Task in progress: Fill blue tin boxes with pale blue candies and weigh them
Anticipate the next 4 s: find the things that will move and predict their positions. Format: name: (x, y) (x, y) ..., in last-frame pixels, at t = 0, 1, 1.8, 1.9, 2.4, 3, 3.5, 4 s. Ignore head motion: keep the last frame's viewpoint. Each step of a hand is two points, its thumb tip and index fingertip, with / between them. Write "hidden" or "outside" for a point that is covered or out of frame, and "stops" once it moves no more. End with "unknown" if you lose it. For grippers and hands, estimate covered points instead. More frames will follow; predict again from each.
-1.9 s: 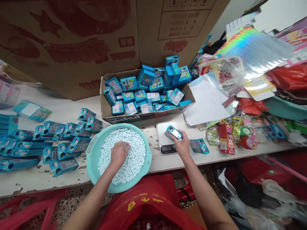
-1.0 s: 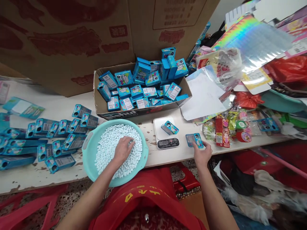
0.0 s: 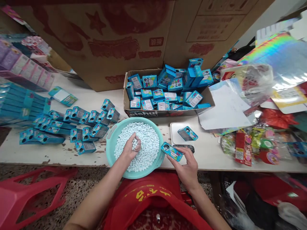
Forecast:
blue candy tin box: (172, 152) (220, 161) (167, 140) (167, 144) (160, 154) (166, 150) (151, 147) (150, 145)
left hand: (136, 132)/(137, 138) (168, 128)/(168, 126) (165, 144)/(163, 135) (166, 149)/(164, 140) (145, 134)/(149, 139) (143, 136)/(144, 134) (139, 130)/(140, 130) (130, 127)/(131, 128)
right hand: (171, 155)/(175, 149) (220, 163)/(226, 161) (185, 138)/(199, 129) (173, 150)/(178, 137) (160, 159)/(163, 151) (164, 154)/(167, 147) (150, 151)/(154, 144) (151, 151)/(156, 143)

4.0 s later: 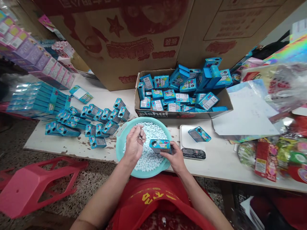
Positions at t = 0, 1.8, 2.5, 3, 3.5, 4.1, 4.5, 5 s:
blue candy tin box: (200, 134) (200, 134) (191, 135) (157, 150) (155, 147) (202, 136) stops
blue candy tin box: (160, 146) (102, 147) (110, 135) stops
blue candy tin box: hidden hidden hidden hidden hidden (160, 102) (176, 102) (163, 126)
left hand: (142, 126)/(143, 127) (104, 146)/(97, 147) (153, 145)/(151, 144) (142, 132)/(143, 136) (139, 126)/(142, 135) (169, 105)/(171, 101) (174, 104)/(175, 101) (156, 125)/(158, 123)
right hand: (161, 152)/(166, 145) (218, 142)/(221, 139) (189, 138)/(196, 136) (156, 152)/(159, 145) (154, 151)/(157, 145) (201, 137)/(207, 136) (204, 139)/(221, 135) (178, 141)/(184, 130)

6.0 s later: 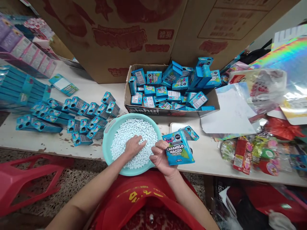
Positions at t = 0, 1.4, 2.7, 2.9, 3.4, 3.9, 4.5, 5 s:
blue candy tin box: (178, 148) (140, 146) (143, 147) (144, 146) (155, 144) (146, 145) (142, 148) (145, 147)
left hand: (144, 141)/(142, 140) (128, 126)/(128, 130) (137, 130)/(139, 133) (130, 127)/(134, 130) (146, 141)/(144, 139) (130, 130)/(130, 134) (129, 125)/(130, 131) (136, 124)/(136, 128)
right hand: (164, 141)/(164, 148) (139, 148)/(140, 142) (142, 149)/(143, 143) (143, 149)/(146, 143) (154, 147)/(158, 141) (145, 148)/(148, 142) (140, 149)/(143, 143) (143, 149)/(145, 143)

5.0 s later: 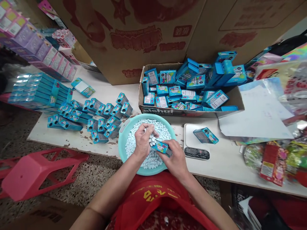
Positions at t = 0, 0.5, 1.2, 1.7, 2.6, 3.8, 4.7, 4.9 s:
blue candy tin box: (206, 135) (206, 135) (206, 135) (206, 135) (208, 135) (173, 150) (177, 148) (174, 143)
blue candy tin box: (161, 148) (163, 146) (161, 146) (165, 144) (211, 164) (204, 137) stops
left hand: (153, 125)/(152, 129) (154, 123)/(154, 128) (153, 123)/(154, 132) (147, 118)/(148, 126) (208, 136)/(215, 133) (158, 129)/(162, 134) (155, 131)/(157, 132) (158, 137)/(159, 136)
right hand: (159, 149)/(161, 144) (162, 149)/(164, 144) (160, 149)/(163, 143) (165, 148)/(168, 141) (212, 167)/(216, 163) (171, 154)/(176, 148) (175, 151)/(177, 145) (172, 148)/(175, 141)

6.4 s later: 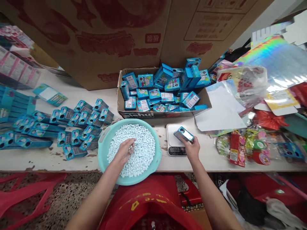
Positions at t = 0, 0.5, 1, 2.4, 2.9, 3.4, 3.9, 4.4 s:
blue candy tin box: (83, 107) (83, 107) (83, 107) (83, 107) (83, 107) (83, 107) (83, 107) (69, 109)
blue candy tin box: (89, 143) (89, 143) (89, 143) hidden (75, 143) (66, 143) (57, 143) (57, 143)
blue candy tin box: (184, 135) (157, 145) (145, 148) (71, 156) (52, 156) (39, 152) stops
small bunch of blue tin boxes: (71, 143) (71, 143) (71, 143) (74, 140) (58, 141) (48, 138) stops
bunch of blue tin boxes: (96, 117) (96, 117) (96, 117) (96, 117) (96, 117) (96, 117) (96, 119) (85, 117)
left hand: (136, 139)/(136, 140) (142, 130)/(149, 137) (134, 162)/(131, 140) (76, 163)/(52, 161) (65, 155)/(42, 152) (55, 157)/(39, 155) (89, 133)/(82, 119) (85, 127)/(77, 115)
right hand: (181, 137)/(187, 136) (158, 148)/(159, 140) (146, 154)/(150, 144) unknown

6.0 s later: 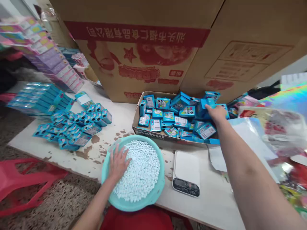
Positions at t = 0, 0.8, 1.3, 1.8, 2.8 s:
blue candy tin box: (209, 106) (202, 152) (212, 179) (151, 182) (143, 178)
left hand: (128, 157)/(127, 150) (144, 163)/(141, 159) (137, 157)/(139, 160) (130, 153)/(132, 157) (133, 151)/(133, 155)
right hand: (202, 105)/(208, 107) (201, 161)/(204, 150) (227, 176)/(195, 149) (148, 181)/(152, 171) (139, 181)/(143, 171)

